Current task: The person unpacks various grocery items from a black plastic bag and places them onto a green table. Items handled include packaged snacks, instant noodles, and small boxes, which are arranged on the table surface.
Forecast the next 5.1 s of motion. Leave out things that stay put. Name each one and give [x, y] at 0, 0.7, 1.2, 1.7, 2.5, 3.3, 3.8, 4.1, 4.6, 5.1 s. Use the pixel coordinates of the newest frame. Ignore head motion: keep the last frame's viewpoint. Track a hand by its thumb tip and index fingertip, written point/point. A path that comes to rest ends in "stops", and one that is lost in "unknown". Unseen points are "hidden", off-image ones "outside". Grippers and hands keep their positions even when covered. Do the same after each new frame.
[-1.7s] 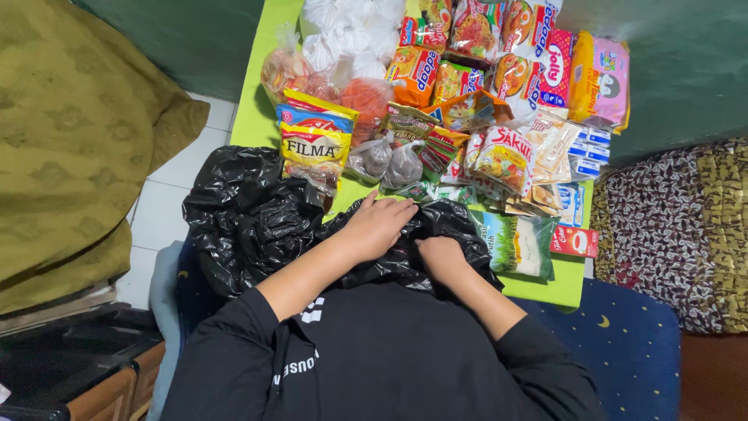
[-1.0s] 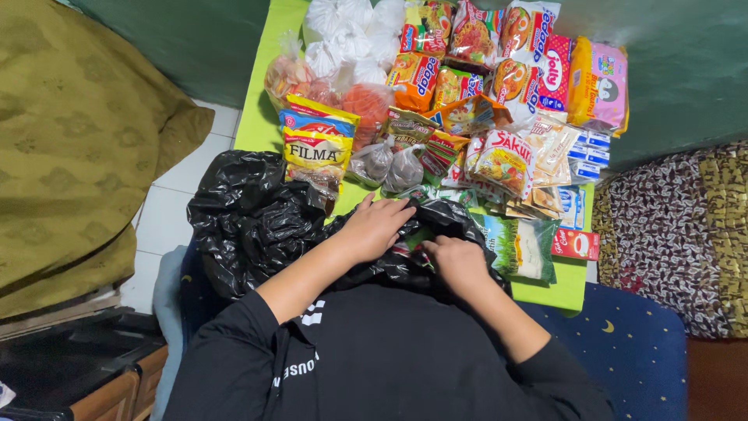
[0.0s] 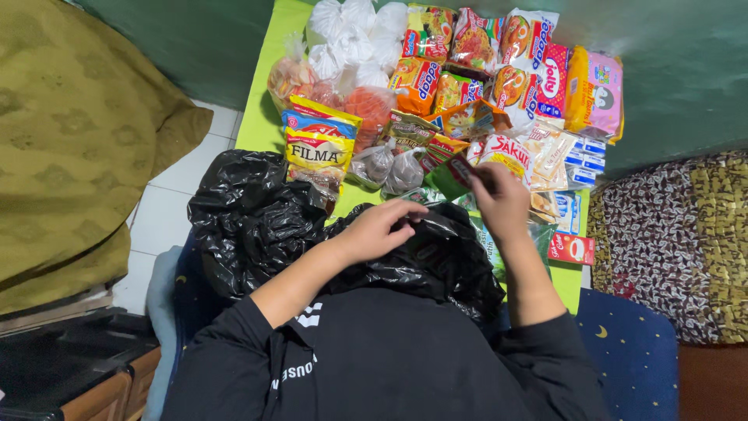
green and red seasoning sachet: [451, 177] [427, 165] [433, 163] [438, 165] [438, 165] [438, 165] hidden hidden hidden hidden
green and red seasoning sachet: hidden hidden hidden hidden hidden [458, 193] [433, 170] [427, 166] [434, 162] [438, 164]
left hand: [411, 233]/[423, 212] [406, 240]/[422, 218] [405, 239]/[419, 223] [397, 252]/[407, 225] [391, 273]/[405, 234] [394, 262]/[405, 219] [390, 263]/[402, 215] [389, 262]/[400, 214] [389, 262]/[401, 214] [394, 263]/[406, 224]
right hand: [472, 179]/[479, 169] [437, 174]/[438, 171] [439, 171]/[442, 165] [430, 261]/[424, 256] [412, 259]/[430, 251] [474, 193]/[483, 187] [435, 161]/[446, 165] [432, 160]/[436, 156] [443, 156]/[444, 154] [438, 261]/[429, 244]

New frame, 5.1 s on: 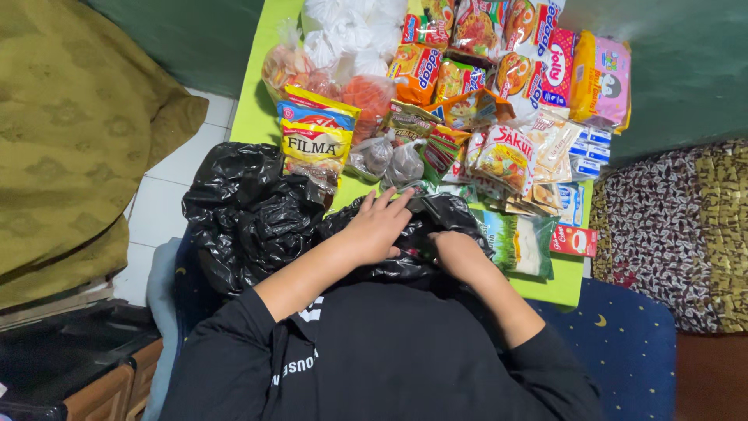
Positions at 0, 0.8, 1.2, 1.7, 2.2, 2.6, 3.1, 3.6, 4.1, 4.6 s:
green and red seasoning sachet: hidden hidden [429, 235] [434, 206] [443, 159] [431, 158] stops
small black plastic bag: [411, 240] [414, 239] [411, 256] [408, 253] [417, 245] [412, 243] [407, 244] [409, 235] [406, 237] [404, 238]
left hand: [394, 256]/[406, 216] [393, 264]/[408, 225] [414, 218]/[413, 209] [410, 212]/[410, 198] [396, 251]/[409, 228] [392, 251]/[406, 226] [379, 249]/[390, 223] [375, 263]/[389, 211] [375, 267]/[391, 209] [375, 270]/[391, 211]
right hand: [439, 254]/[429, 236] [435, 252]/[438, 246] [452, 249]/[446, 234] [465, 218]/[473, 190] [455, 169]/[461, 162] [437, 164]/[442, 159] [436, 161]/[447, 158] [423, 247]/[413, 234] [415, 231]/[412, 224] [414, 231]/[414, 228]

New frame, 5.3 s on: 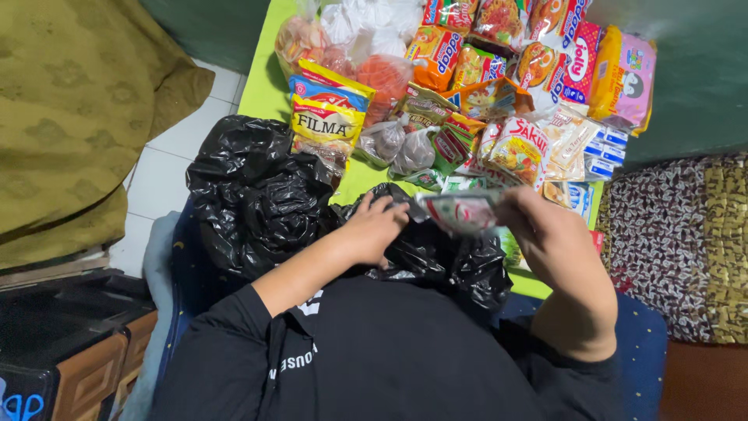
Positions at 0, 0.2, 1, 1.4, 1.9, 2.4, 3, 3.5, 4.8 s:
clear packet with red and white label: [458, 212] [423, 171] [391, 168] stops
small black plastic bag: [428, 248] [425, 240] [415, 238] [417, 238] [422, 252] [398, 250] [392, 218] [424, 184] [302, 151]
large crumpled black plastic bag: [259, 194] [259, 194] [259, 194] [259, 194] [259, 194] [259, 194] [259, 194] [271, 205] [244, 183]
left hand: [379, 269]/[405, 218] [384, 277]/[411, 234] [384, 275]/[408, 240] [384, 276]/[410, 237] [381, 283]/[409, 234] [390, 261]/[406, 235] [412, 219]/[412, 178] [268, 172]/[261, 153] [281, 236]/[274, 191]
right hand: [496, 217]/[498, 204] [454, 174]/[455, 168] [406, 154]/[403, 144] [418, 163]/[413, 138] [450, 282]/[457, 221] [408, 262]/[404, 233] [396, 228]/[408, 192] [431, 192]/[444, 164] [246, 169]/[232, 154]

